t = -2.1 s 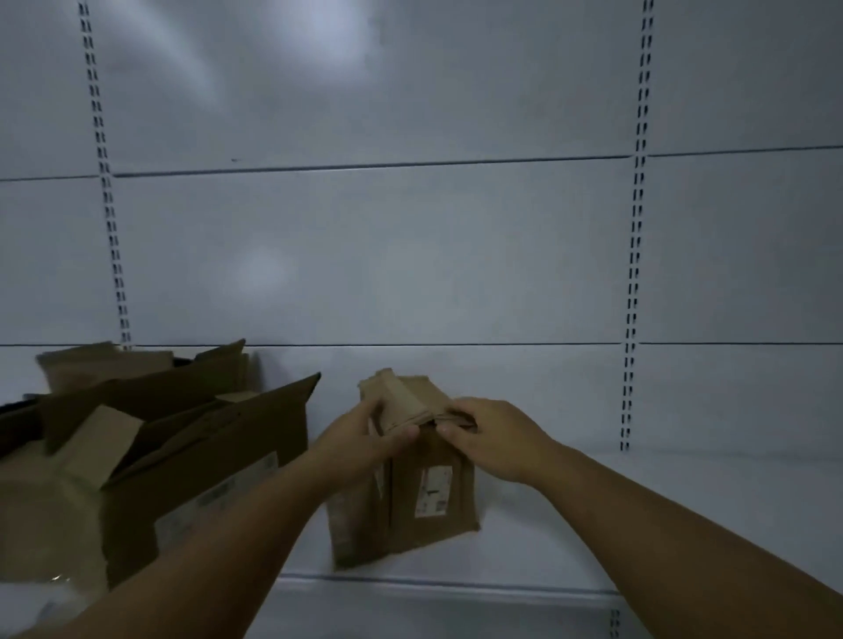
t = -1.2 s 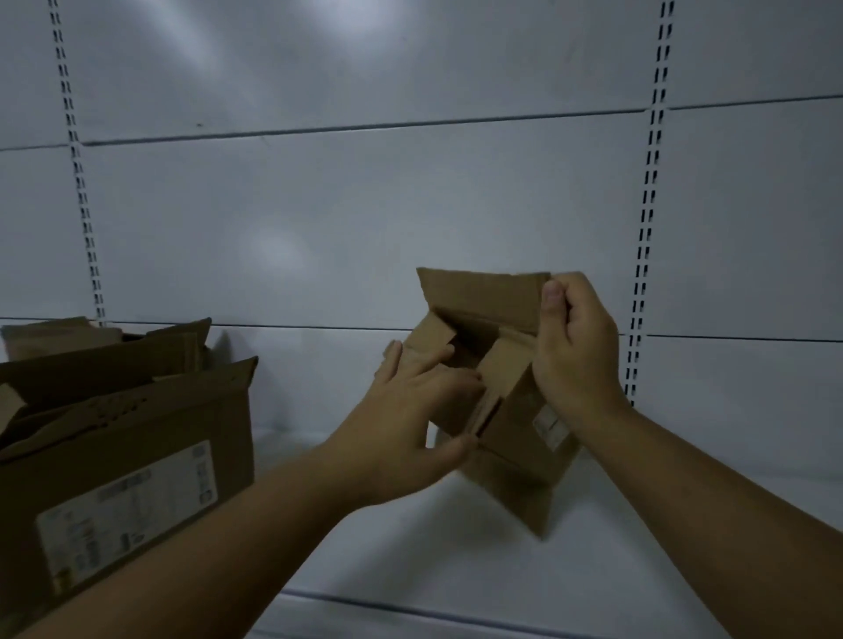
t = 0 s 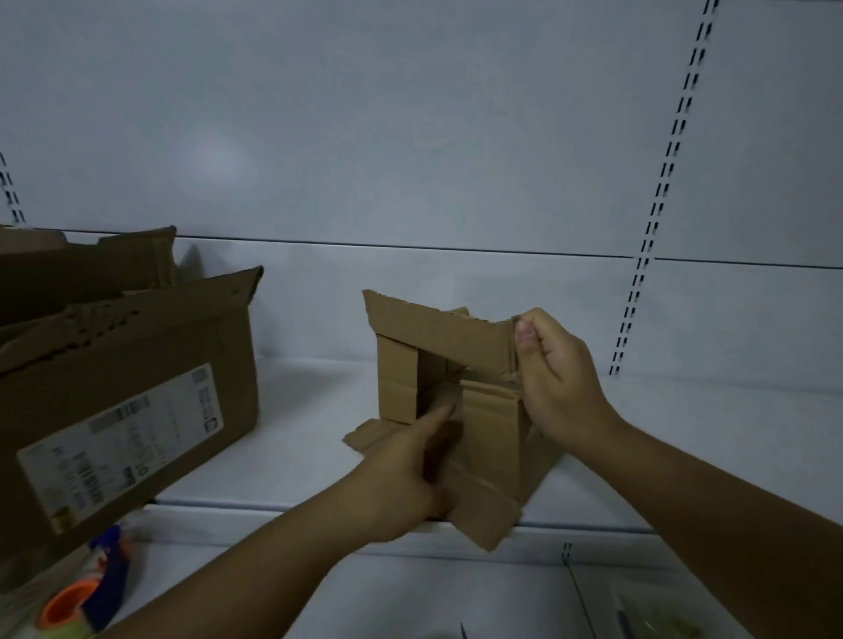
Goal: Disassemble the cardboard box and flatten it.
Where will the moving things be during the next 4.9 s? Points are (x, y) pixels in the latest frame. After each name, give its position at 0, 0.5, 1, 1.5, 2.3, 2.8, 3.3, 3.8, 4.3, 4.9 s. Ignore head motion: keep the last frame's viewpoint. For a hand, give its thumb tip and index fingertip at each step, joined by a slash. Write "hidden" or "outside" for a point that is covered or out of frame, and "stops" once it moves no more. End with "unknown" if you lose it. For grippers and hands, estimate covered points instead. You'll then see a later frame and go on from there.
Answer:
small cardboard box with small white sticker: (461, 415) (457, 409) (439, 414) (448, 430) (494, 439) (487, 463) (475, 455) (486, 458) (479, 439) (575, 426)
left hand: (456, 486)/(476, 408) (412, 374)/(377, 340) (325, 375)/(323, 343) (417, 374)/(399, 372) (521, 386)/(511, 381) (500, 428)/(507, 408) (479, 410)/(479, 384) (460, 383)/(425, 371) (414, 394)/(373, 416) (480, 393)/(481, 376)
right hand: (519, 321)/(513, 352) (495, 324)/(495, 359) (446, 349)/(429, 375) (436, 370)/(419, 373) (521, 364)/(547, 397) (533, 373)/(531, 373) (545, 386)/(551, 387) (549, 411)/(588, 400) (552, 400)/(598, 404) (686, 400)/(693, 412)

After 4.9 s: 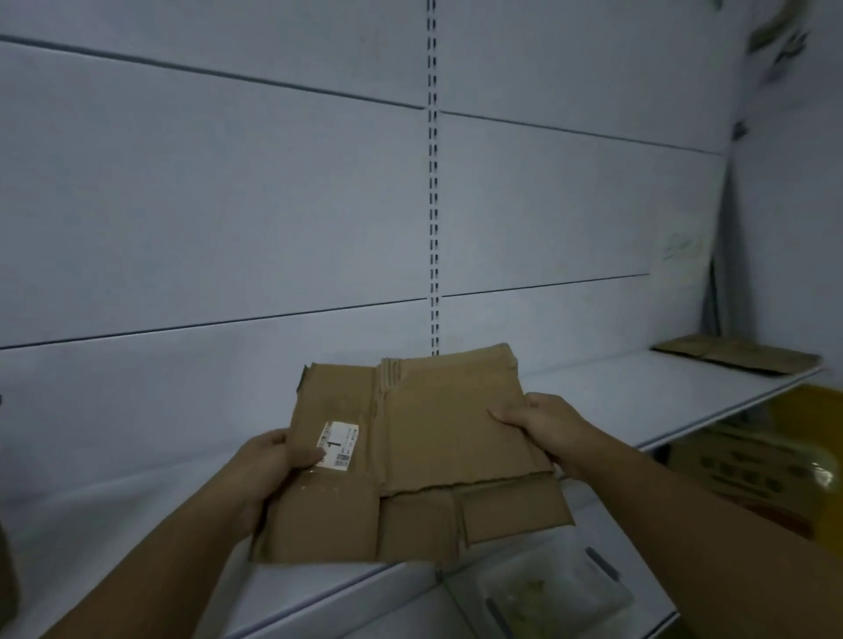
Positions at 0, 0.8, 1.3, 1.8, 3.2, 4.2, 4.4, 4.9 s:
small cardboard box with small white sticker: (415, 455) (834, 373) (763, 369) (829, 362) (750, 352) (724, 365) (728, 366) (724, 359)
left hand: (326, 455)/(324, 436) (668, 355)/(663, 348) (683, 359)/(683, 352) (723, 353)/(711, 352) (730, 348)/(674, 347) (690, 367)/(653, 356) (685, 363)/(652, 356) (640, 337)/(594, 330)
right hand: (484, 406)/(492, 413) outside (842, 351)/(821, 357) (837, 342)/(809, 335) (718, 356)/(714, 363) (685, 366)/(648, 354) (687, 363)/(651, 352) (675, 366)/(633, 353)

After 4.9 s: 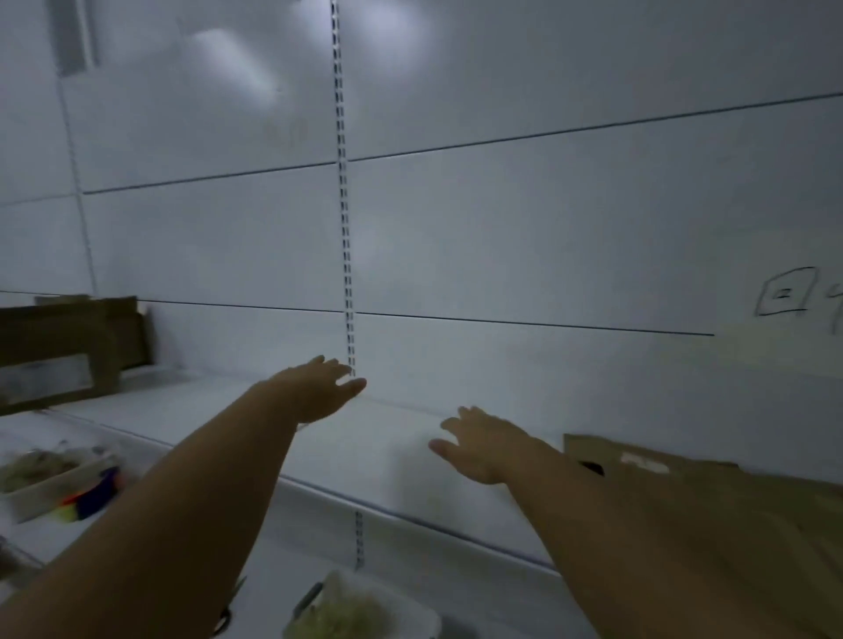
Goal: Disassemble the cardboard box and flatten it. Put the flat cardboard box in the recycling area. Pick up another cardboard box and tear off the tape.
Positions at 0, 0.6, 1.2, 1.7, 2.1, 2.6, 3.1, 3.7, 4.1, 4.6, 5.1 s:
taped cardboard box with large shipping label: (53, 358) (53, 358) (53, 358) (53, 358) (34, 368) (103, 348) (180, 338) (209, 353) (220, 352) (233, 351) (179, 332)
small open cardboard box with raised flaps: hidden hidden hidden outside outside outside outside (11, 325) (35, 335) (61, 345) (95, 349)
left hand: (362, 380)/(349, 362) (156, 409)/(157, 383) (88, 374)/(98, 351) outside/(6, 285) (5, 346)/(17, 343) (53, 295)/(50, 304) (126, 289)/(135, 292) (105, 352)/(120, 336) unknown
right hand: (433, 439)/(444, 414) (239, 427)/(251, 397) (143, 420)/(158, 396) (91, 380)/(123, 355) (86, 342)/(112, 307) (135, 300)/(132, 308) (184, 287)/(183, 299) (194, 304)/(199, 324) unknown

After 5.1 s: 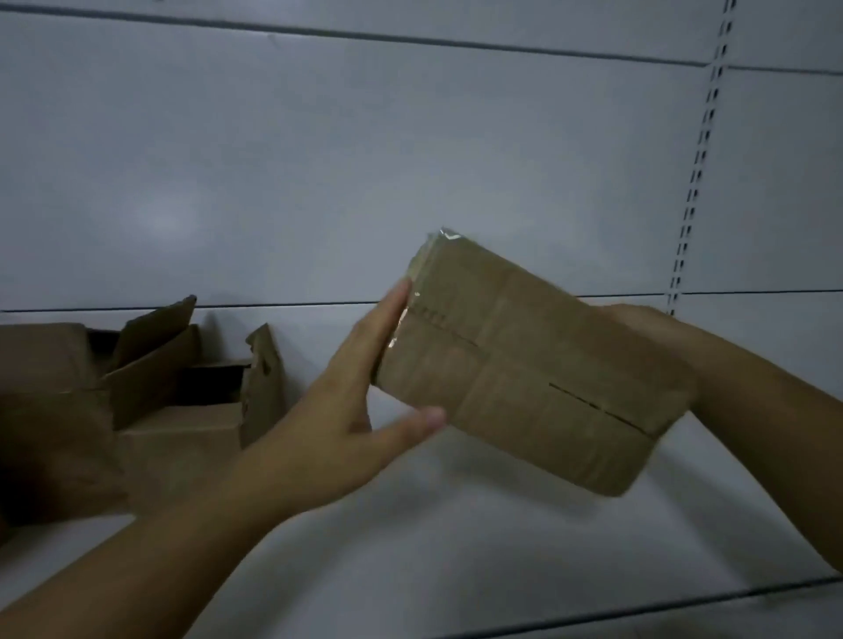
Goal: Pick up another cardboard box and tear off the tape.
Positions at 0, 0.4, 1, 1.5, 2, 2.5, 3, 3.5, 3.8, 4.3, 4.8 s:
taped cardboard box with large shipping label: (527, 362) (453, 413) (459, 454) (451, 462) (436, 466) (430, 462) (428, 456) (436, 462) (450, 455) (453, 453) (448, 445)
strip of clear packing tape: (520, 366) (472, 322) (483, 370) (480, 387) (472, 396) (482, 407) (484, 413) (497, 396) (494, 391) (439, 390) (427, 383)
left hand: (461, 409)/(420, 272) (378, 299)/(388, 308) (449, 330)/(459, 340) (504, 496)/(488, 391) (499, 478)/(487, 392) (486, 404)/(490, 392) (500, 478)/(486, 389) (499, 486)/(486, 400) (481, 478)/(487, 392) (409, 449)/(445, 413) (416, 412)/(382, 364)
right hand: (583, 309)/(578, 327) (559, 308)/(546, 335) (520, 359)/(494, 365) (517, 359)/(489, 366) (486, 466)/(481, 411) (475, 463)/(479, 407) (488, 425)/(485, 423) (512, 394)/(510, 397) (531, 378)/(512, 365) (493, 376)/(453, 380) (483, 373)/(460, 370)

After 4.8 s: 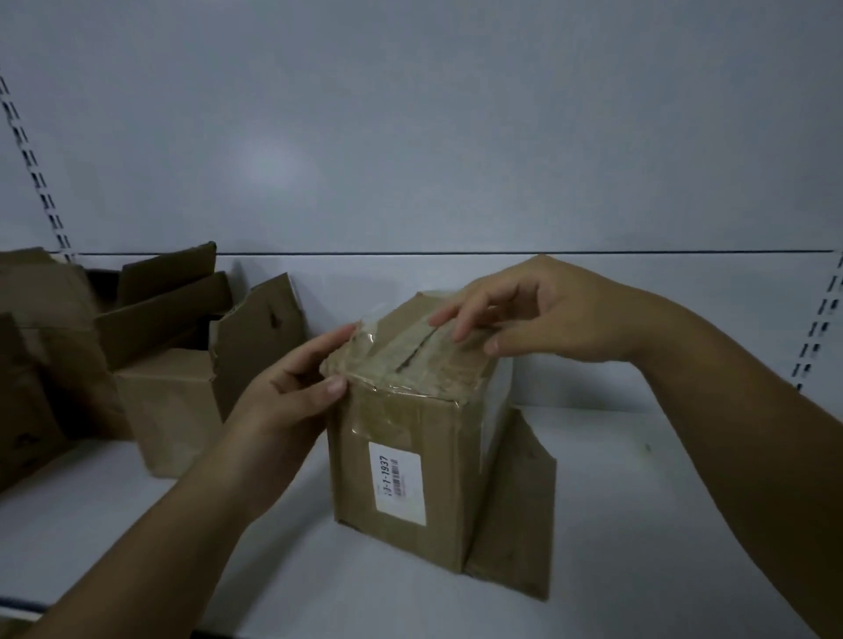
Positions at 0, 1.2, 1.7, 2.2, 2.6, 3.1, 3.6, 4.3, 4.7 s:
taped cardboard box with large shipping label: (428, 435) (464, 449) (464, 447) (428, 428) (413, 435) (425, 429) (433, 432) (428, 427) (438, 431)
strip of clear packing tape: (402, 356) (464, 387) (427, 375) (385, 360) (357, 384) (367, 373) (380, 381) (396, 383) (393, 375)
left hand: (358, 394)/(364, 327) (486, 389)/(452, 413) (499, 394)/(468, 421) (410, 359)/(362, 369) (348, 420)/(356, 309) (397, 449)/(361, 453) (430, 416)/(398, 463) (361, 360)/(323, 381) (436, 442)/(372, 455)
right hand: (481, 349)/(448, 344) (476, 405)/(427, 365) (478, 411)/(446, 380) (449, 367)/(431, 376) (432, 425)/(409, 370) (455, 407)/(438, 375) (427, 483)/(394, 370) (441, 475)/(406, 373) (424, 473)/(398, 368)

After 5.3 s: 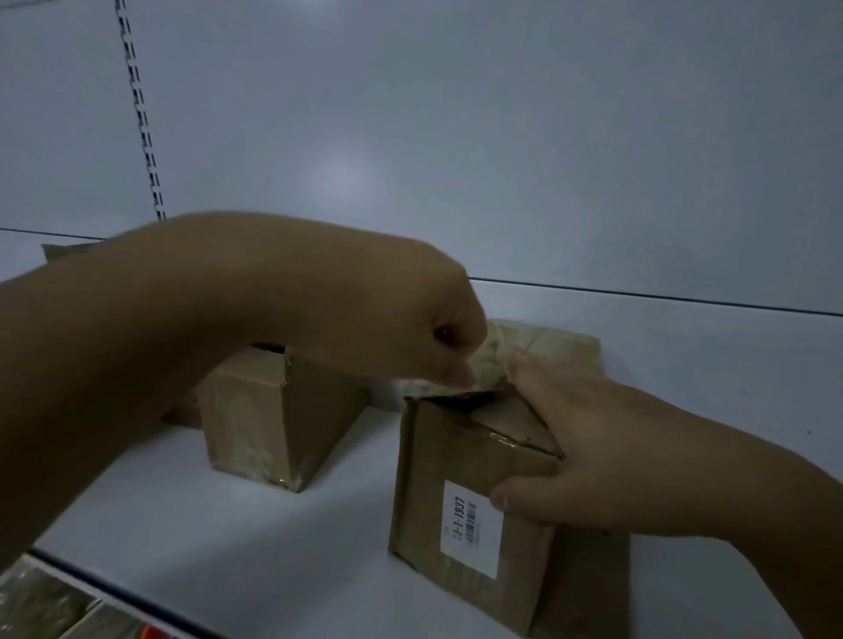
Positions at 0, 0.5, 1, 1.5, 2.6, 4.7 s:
taped cardboard box with large shipping label: (501, 481) (501, 473) (496, 460) (497, 467) (498, 459) (581, 467)
strip of clear packing tape: (485, 362) (501, 372) (474, 363) (481, 373) (527, 348) (677, 301)
left hand: (482, 361)/(422, 352) (458, 360)/(465, 384) (423, 393)/(446, 380) (463, 382)/(461, 363) (438, 407)/(443, 406) (650, 485)/(589, 334)
right hand: (472, 497)/(461, 362) (467, 421)/(478, 320) (492, 374)/(511, 408) (497, 391)/(444, 317) (530, 330)/(511, 345) (697, 256)/(708, 287)

